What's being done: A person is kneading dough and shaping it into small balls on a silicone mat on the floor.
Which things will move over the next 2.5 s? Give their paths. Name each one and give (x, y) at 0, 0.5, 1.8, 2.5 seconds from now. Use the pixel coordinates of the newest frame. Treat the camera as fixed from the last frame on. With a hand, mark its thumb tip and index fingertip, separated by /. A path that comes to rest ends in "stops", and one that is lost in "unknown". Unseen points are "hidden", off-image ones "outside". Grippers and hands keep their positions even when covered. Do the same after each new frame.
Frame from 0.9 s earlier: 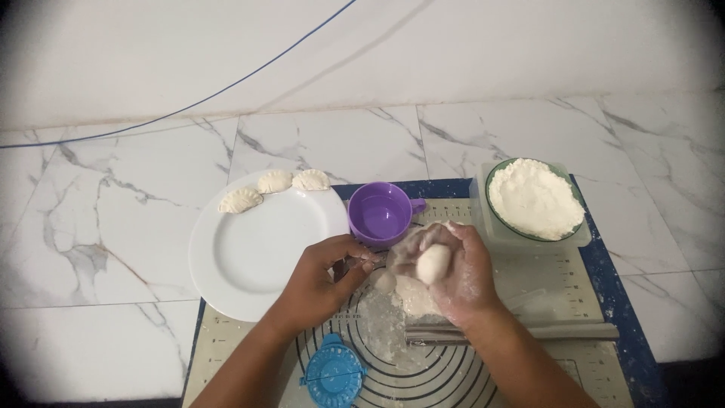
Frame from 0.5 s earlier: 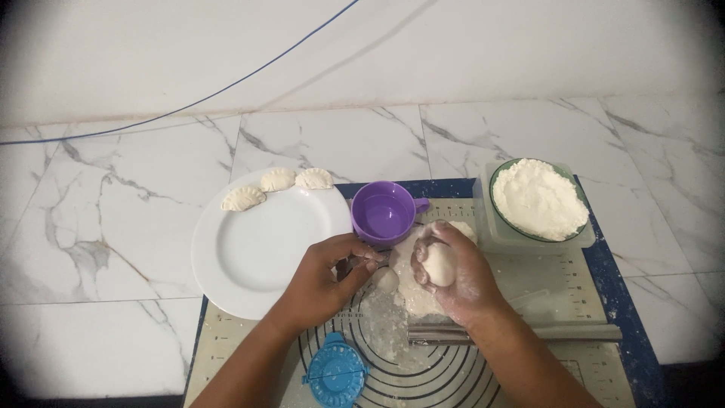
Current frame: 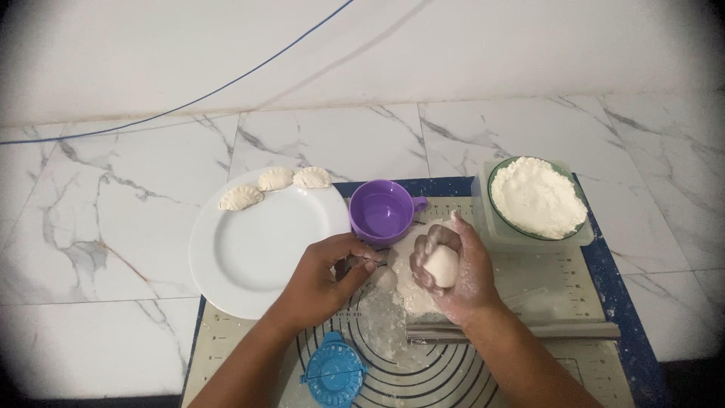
small white dough ball: (442, 265) (424, 256) (449, 263) (375, 278)
left hand: (369, 262)/(379, 258) (366, 264)/(379, 257) (372, 263)/(383, 257) (398, 301)/(387, 246)
right hand: (458, 212)/(434, 250) (449, 220)/(428, 228) (457, 211)/(445, 244) (448, 230)/(376, 226)

